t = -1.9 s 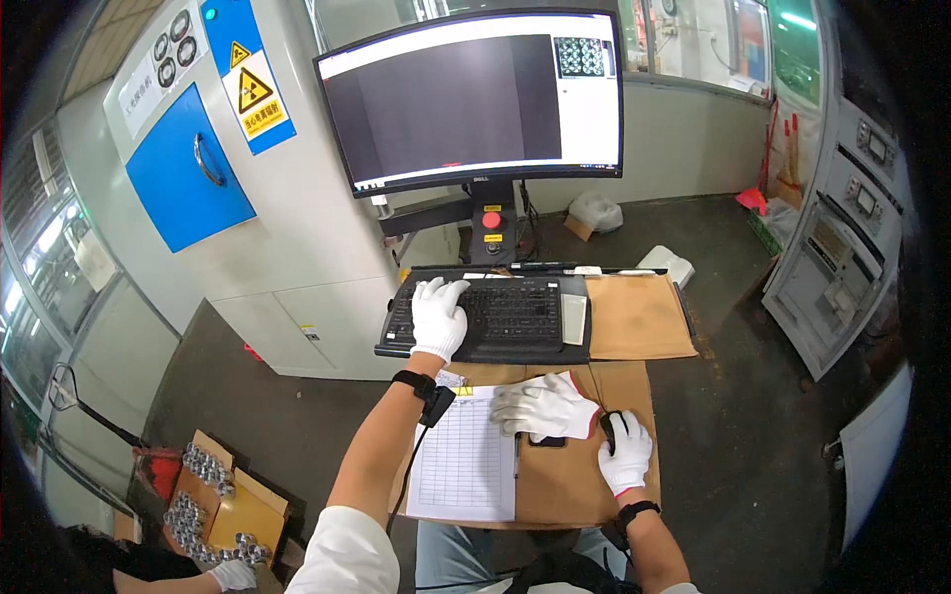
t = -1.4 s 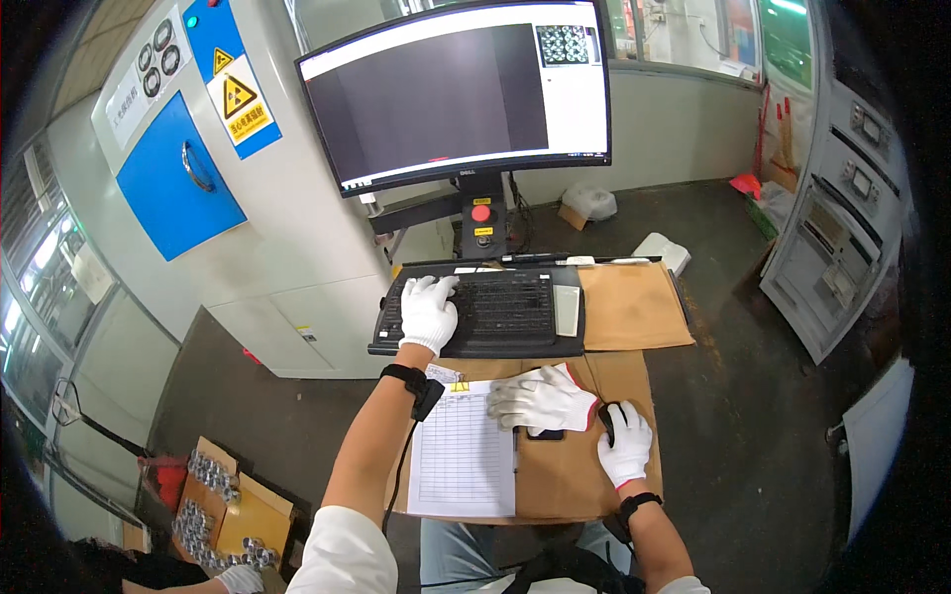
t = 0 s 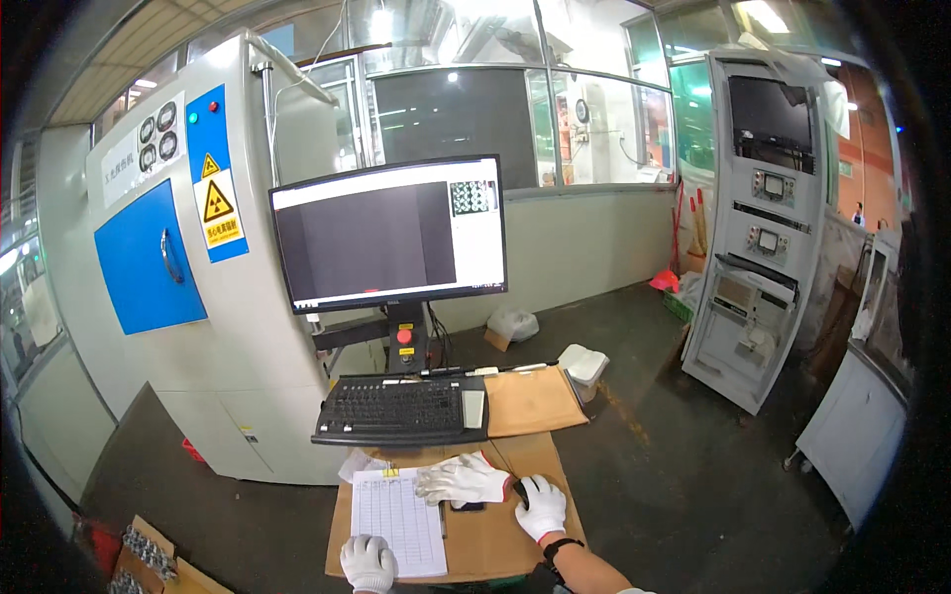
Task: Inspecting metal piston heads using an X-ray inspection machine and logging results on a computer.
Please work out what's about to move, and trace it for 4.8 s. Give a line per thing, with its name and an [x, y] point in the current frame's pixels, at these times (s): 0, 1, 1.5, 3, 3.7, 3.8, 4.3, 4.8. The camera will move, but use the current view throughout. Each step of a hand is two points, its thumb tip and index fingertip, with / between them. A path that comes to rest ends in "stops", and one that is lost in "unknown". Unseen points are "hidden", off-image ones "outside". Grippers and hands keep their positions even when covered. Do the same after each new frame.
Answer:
left hand: [385, 549]/[378, 541] [351, 591]/[350, 589] outside unknown
right hand: [521, 505]/[525, 482] [537, 504]/[535, 483] [467, 543]/[471, 542] [182, 500]/[186, 510] unknown

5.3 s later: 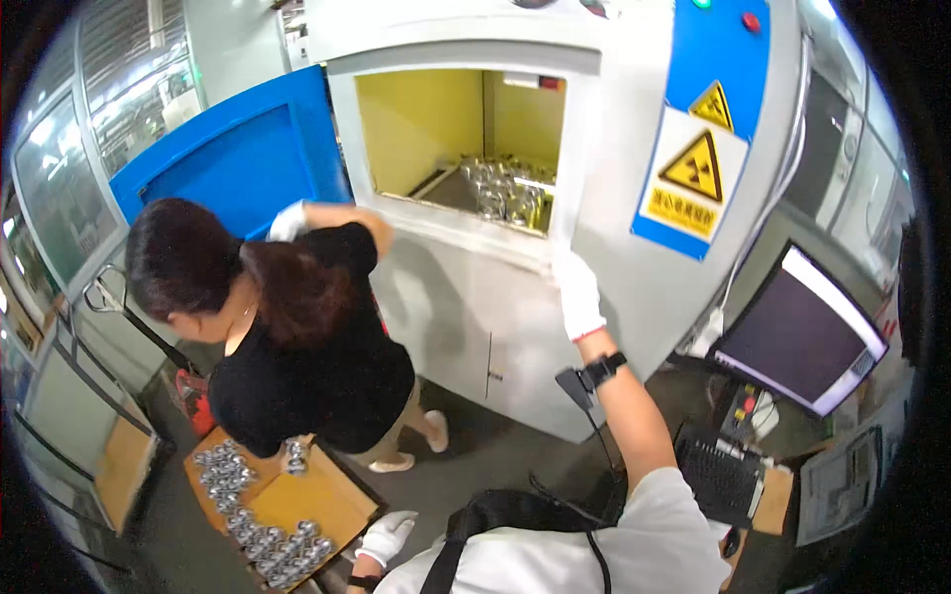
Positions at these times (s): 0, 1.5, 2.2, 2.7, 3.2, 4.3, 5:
pair of metal pistons: hidden [478, 199] [429, 292] [412, 506] outside [345, 526] [333, 531]
pair of metal pistons: hidden [517, 213] [456, 164] [489, 331] [415, 474] [330, 511] [321, 516]
left hand: [407, 524]/[410, 516] [478, 200]/[491, 203] [443, 292]/[443, 268] [410, 500]/[396, 479] outside [347, 517]/[355, 520] [360, 524]/[347, 523]
right hand: [546, 257]/[543, 249] [516, 223]/[522, 211] [466, 155]/[465, 145] [486, 305]/[478, 306] [432, 463]/[421, 448] [339, 504]/[337, 508] [337, 502]/[330, 510]

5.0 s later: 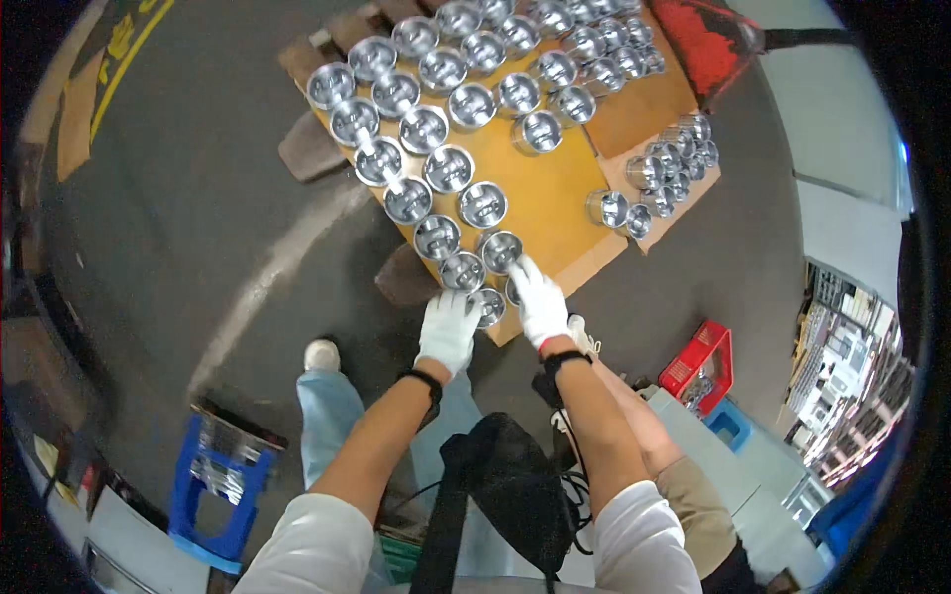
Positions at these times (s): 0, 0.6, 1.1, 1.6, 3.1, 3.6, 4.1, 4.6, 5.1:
pair of metal pistons: [510, 267] [518, 287] stops
left hand: [471, 329]/[479, 304] [215, 444]/[211, 419] [257, 500]/[242, 480] [320, 513]/[310, 489] outside outside outside outside outside
right hand: [524, 292]/[511, 267] [440, 568]/[442, 547] [413, 561]/[415, 553] outside outside outside outside outside outside

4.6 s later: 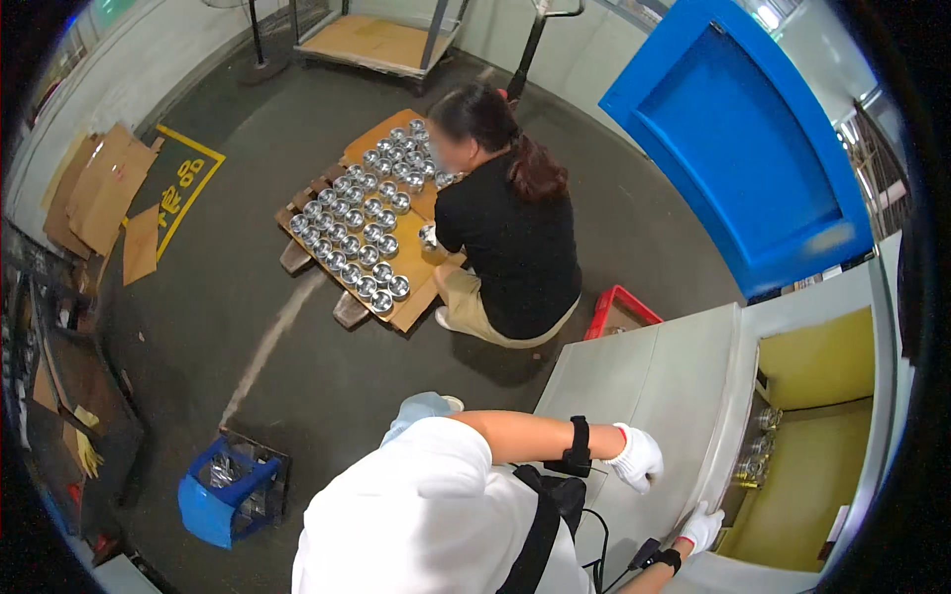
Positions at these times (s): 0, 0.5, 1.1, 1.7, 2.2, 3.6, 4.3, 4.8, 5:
pair of metal pistons: hidden hidden hidden hidden hidden [741, 439] [735, 455] [772, 487] [714, 508]
pair of metal pistons: hidden hidden hidden hidden hidden [722, 477] [766, 486] [738, 581] outside
left hand: [642, 488]/[644, 480] [593, 486]/[596, 474] [481, 431]/[481, 420] [358, 361]/[364, 357] [531, 430]/[539, 421] [744, 435]/[745, 441] [744, 458]/[748, 459] [773, 491]/[775, 488] [716, 503]/[722, 500]
right hand: [704, 504]/[716, 513] [707, 496]/[728, 497] [551, 492]/[564, 487] [403, 510]/[405, 510] [734, 483]/[749, 486] [739, 472]/[736, 482] [778, 491]/[775, 501] [730, 586]/[745, 573] outside/[730, 589]

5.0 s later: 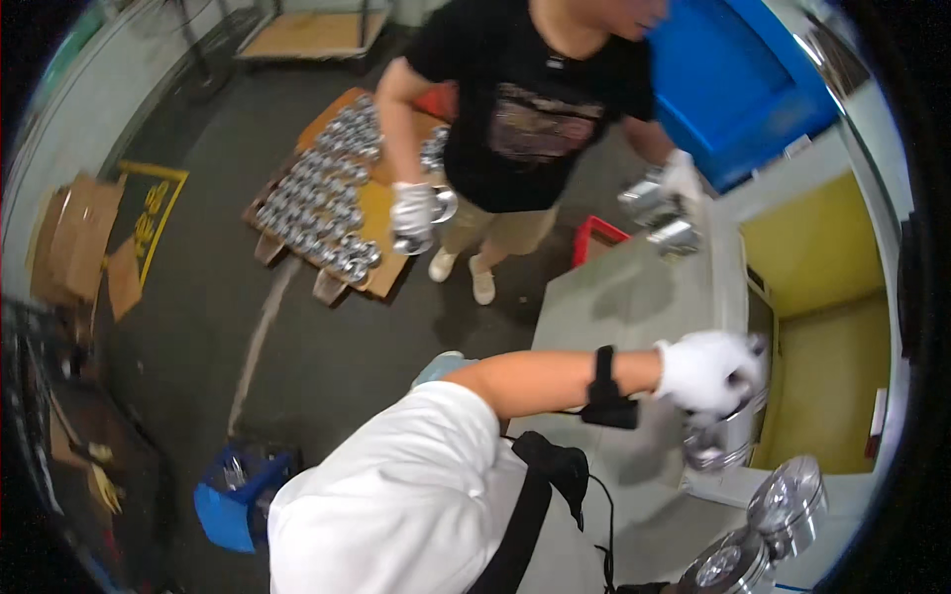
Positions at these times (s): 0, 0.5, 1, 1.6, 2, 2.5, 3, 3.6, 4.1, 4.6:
pair of metal pistons: [728, 408] [329, 293] [205, 244] [289, 263] [283, 248] [341, 184] [379, 209] [371, 200] [380, 208] [370, 202]
pair of metal pistons: [761, 535] [577, 434] [356, 159] [401, 212] [380, 234] [381, 239] [372, 231] stops
left hand: [728, 402]/[735, 398] [332, 300]/[351, 279] [196, 247]/[201, 236] [284, 278]/[286, 272] [273, 262]/[279, 252] [340, 195]/[345, 188] [385, 212]/[383, 213] [372, 212]/[372, 206] [251, 307]/[252, 302] [254, 309]/[256, 307]
right hand: [751, 532]/[771, 508] [597, 450]/[617, 399] [380, 158]/[367, 151] [404, 220]/[402, 209] [384, 239]/[380, 237] [380, 246]/[375, 244] [366, 274]/[371, 262] [362, 265]/[365, 257] [378, 218]/[386, 211] [351, 223]/[359, 222]

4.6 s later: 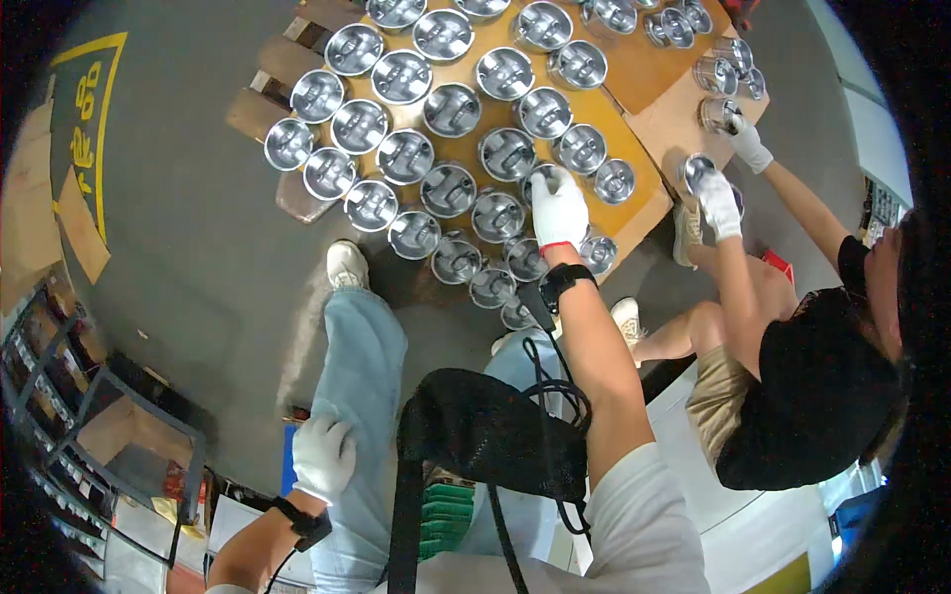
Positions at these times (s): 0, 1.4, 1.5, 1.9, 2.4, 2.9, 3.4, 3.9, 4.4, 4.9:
pair of metal pistons: [639, 18] [639, 18] [639, 18] [639, 18] [639, 18] [593, 22] [683, 172] [705, 122] stops
pair of metal pistons: outside outside outside outside outside outside outside outside outside [692, 119]
left hand: [348, 440]/[347, 428] [279, 419]/[276, 405] [242, 406]/[234, 386] [68, 251]/[86, 222] outside [326, 48]/[338, 97] [331, 71]/[339, 114] [337, 78]/[349, 118] [326, 78]/[335, 114] [327, 89]/[336, 118]
right hand: [532, 178]/[545, 172] [477, 481]/[494, 473] [531, 469]/[540, 465] [742, 467]/[732, 465] [594, 91]/[631, 91] [572, 27]/[589, 31] [676, 172]/[681, 175] outside outside [683, 117]/[688, 121]

